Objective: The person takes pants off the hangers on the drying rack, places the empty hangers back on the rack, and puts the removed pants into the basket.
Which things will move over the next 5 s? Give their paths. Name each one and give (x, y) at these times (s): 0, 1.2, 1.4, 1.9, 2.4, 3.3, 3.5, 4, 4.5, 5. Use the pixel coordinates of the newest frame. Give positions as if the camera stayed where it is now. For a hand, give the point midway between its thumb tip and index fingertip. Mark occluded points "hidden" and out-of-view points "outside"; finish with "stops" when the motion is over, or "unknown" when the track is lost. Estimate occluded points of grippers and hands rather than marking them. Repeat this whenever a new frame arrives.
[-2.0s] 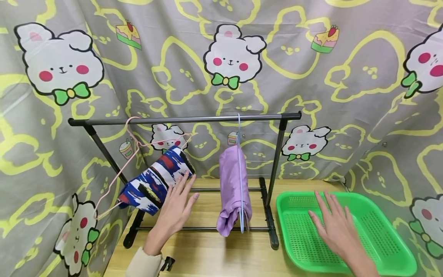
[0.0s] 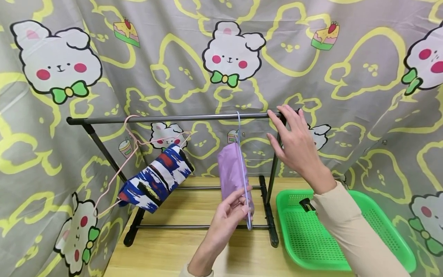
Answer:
purple pants: (233, 178) (241, 175) (243, 177) (236, 179) (229, 179) (225, 176) (223, 177) (222, 182) (221, 194) (227, 210)
light blue hanger: (242, 162) (235, 157) (235, 157) (228, 157) (222, 157) (217, 151) (213, 149) (210, 151) (215, 166) (220, 181)
left hand: (252, 200) (236, 194) (233, 193) (225, 191) (218, 193) (208, 193) (203, 193) (186, 199) (186, 210) (186, 220)
right hand: (271, 123) (272, 113) (272, 113) (268, 113) stops

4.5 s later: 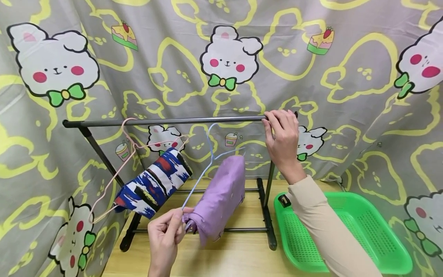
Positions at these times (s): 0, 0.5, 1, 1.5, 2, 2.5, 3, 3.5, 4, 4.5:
purple pants: (220, 197) (225, 213) (226, 214) (223, 215) (224, 217) (226, 217) (227, 216) (228, 226) (228, 233) (230, 232)
light blue hanger: (213, 168) (218, 184) (219, 186) (216, 186) (216, 187) (219, 188) (221, 187) (228, 193) (230, 199) (228, 201)
left hand: (185, 213) (184, 223) (180, 229) (177, 230) (174, 228) (177, 227) (178, 226) (179, 229) (182, 223) (187, 220)
right hand: (265, 116) (265, 115) (265, 116) (263, 119) (266, 127) (269, 147) (265, 185) (248, 204) (251, 212) (252, 216)

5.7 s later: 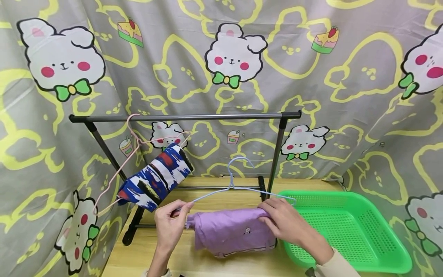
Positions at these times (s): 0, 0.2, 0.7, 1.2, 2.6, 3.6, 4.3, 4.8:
light blue hanger: (233, 197) (234, 198) (235, 198) (237, 200) (237, 202) (241, 204) (244, 205) (238, 205)
left hand: (191, 208) (191, 209) (195, 212) (196, 214) (196, 216) (202, 220) (204, 218) (200, 217)

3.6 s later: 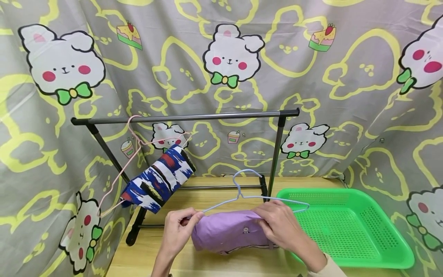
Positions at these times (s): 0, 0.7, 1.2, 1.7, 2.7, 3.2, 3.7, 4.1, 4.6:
purple pants: (233, 231) (232, 230) (233, 231) (234, 234) (249, 228) (255, 228) (257, 229) stops
light blue hanger: (241, 202) (243, 204) (238, 204) (236, 204) (221, 195) (213, 176) (217, 158) (214, 148) (213, 147)
left hand: (202, 219) (204, 217) (200, 216) (198, 217) (187, 217) (185, 209) (194, 197) (197, 188) (200, 186)
right hand: (256, 216) (256, 217) (261, 217) (266, 219) (285, 218) (290, 219) (292, 221) (294, 222) (295, 223)

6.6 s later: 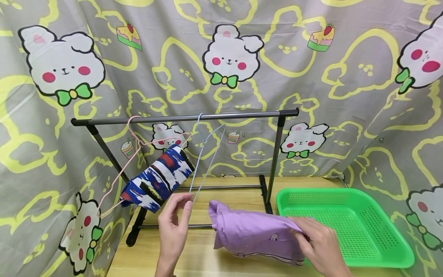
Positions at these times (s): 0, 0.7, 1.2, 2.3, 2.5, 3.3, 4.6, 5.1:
purple pants: (257, 234) (255, 237) (257, 238) (261, 241) (263, 241) (280, 232) (299, 224) (310, 219)
left hand: (191, 201) (226, 214) (243, 228) (241, 229) (243, 227) (257, 216) (277, 214) (286, 210)
right hand: (292, 226) (289, 229) (287, 228) (286, 229) (288, 228) (304, 217) (326, 220) (339, 212)

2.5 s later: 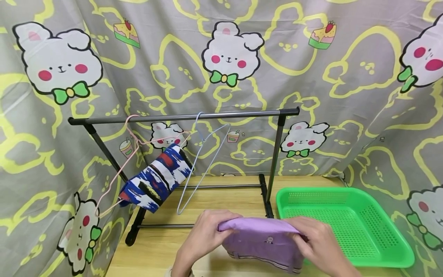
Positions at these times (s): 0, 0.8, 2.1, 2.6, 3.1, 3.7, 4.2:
purple pants: (262, 242) (280, 233) (299, 225) (311, 219) (322, 212) (335, 209) (334, 208)
left hand: (242, 228) (257, 217) (276, 214) (286, 210) (298, 204) (313, 201) (314, 209)
right hand: (288, 228) (304, 217) (327, 221) (340, 213) (350, 211) (365, 208) (358, 209)

